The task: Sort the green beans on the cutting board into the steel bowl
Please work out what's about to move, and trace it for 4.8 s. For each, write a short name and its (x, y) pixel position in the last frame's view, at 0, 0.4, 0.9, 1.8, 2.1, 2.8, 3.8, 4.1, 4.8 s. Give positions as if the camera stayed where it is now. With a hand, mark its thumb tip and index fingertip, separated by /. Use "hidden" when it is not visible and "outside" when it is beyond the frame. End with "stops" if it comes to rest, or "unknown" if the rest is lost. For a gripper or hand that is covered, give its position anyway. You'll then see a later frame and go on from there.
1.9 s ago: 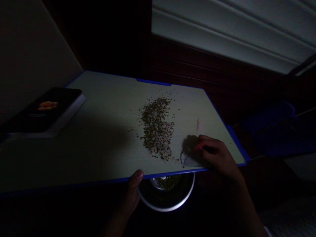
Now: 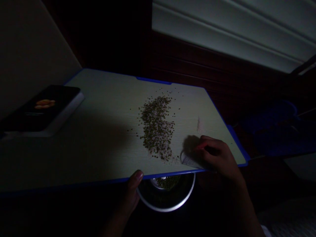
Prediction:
clear plastic protractor: (191, 158) (193, 151) (192, 150) (190, 158) (190, 162) (188, 157) (189, 154) (186, 151) (188, 156)
right hand: (197, 150)/(197, 156) (200, 143)/(202, 149) (199, 142)/(200, 146) (196, 151)/(196, 155) (195, 153)/(196, 159) (194, 150)/(193, 154) (196, 146)/(195, 151) (194, 143)/(193, 148) (195, 147)/(194, 153)

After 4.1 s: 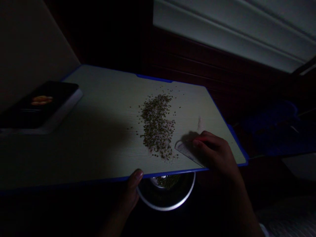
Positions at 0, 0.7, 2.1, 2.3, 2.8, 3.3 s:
clear plastic protractor: (186, 150) (189, 155) (184, 162) (185, 163) (185, 158) (185, 157)
right hand: (195, 142)/(194, 147) (196, 147)/(194, 152) (189, 157)/(190, 161) (190, 158)/(190, 162) (192, 150)/(190, 154) (191, 148)/(190, 153)

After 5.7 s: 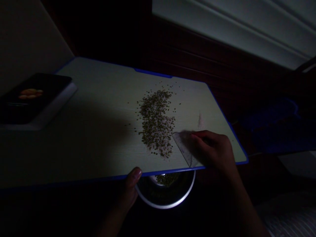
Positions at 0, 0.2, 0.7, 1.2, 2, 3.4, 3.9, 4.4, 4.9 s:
clear plastic protractor: (186, 146) (185, 148) (198, 141) (195, 134) (200, 125) (183, 126) (183, 120) (182, 128) (182, 131)
right hand: (193, 138)/(191, 138) (191, 139)/(189, 139) (206, 134)/(204, 135) (203, 127)/(199, 126) (210, 121)/(207, 121) (193, 125)/(190, 126) (192, 121)/(188, 120) (191, 129)/(186, 129) (193, 130)/(189, 131)

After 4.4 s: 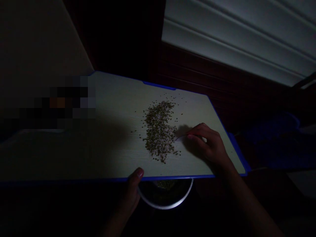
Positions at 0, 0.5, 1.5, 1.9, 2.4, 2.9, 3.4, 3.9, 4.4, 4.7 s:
clear plastic protractor: (182, 137) (183, 140) (185, 159) (185, 169) (186, 156) (187, 147) (187, 151) (188, 156) (185, 159) (186, 153)
left hand: (143, 167)/(148, 170) (143, 168)/(144, 175) stops
right hand: (190, 138)/(186, 138) (192, 139)/(188, 140) (189, 152)/(187, 155) (187, 163)/(186, 165) (190, 150)/(191, 154) (193, 142)/(192, 145) (193, 145)/(192, 149) (192, 150)/(193, 155) (190, 153)/(190, 156) (191, 147)/(190, 150)

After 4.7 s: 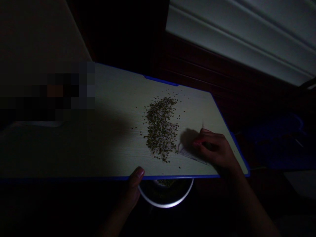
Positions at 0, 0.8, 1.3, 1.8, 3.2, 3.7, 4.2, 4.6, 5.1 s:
clear plastic protractor: (189, 152) (188, 151) (187, 151) (187, 155) (184, 167) (181, 160) (179, 159) (178, 158) (176, 164)
left hand: (144, 167)/(141, 177) (143, 166)/(145, 173) (143, 167)/(147, 172) (142, 167)/(143, 176) (143, 167)/(143, 174) (143, 168)/(141, 178) (143, 168)/(140, 179) stops
right hand: (194, 146)/(193, 149) (195, 145)/(193, 147) (194, 147)/(192, 150) (192, 150)/(190, 153) (188, 164)/(186, 164) (187, 155)/(182, 155) (184, 157)/(180, 157) (184, 157)/(179, 156) (183, 163)/(178, 160)

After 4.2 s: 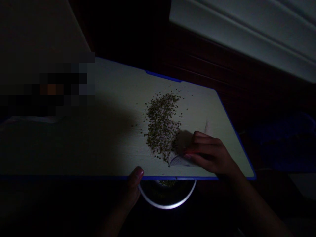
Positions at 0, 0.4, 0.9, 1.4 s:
clear plastic protractor: (181, 160) (179, 159) (177, 165) (175, 156)
right hand: (186, 157)/(182, 157) (186, 158)/(181, 156) (185, 164)/(180, 161) (181, 157)/(175, 155)

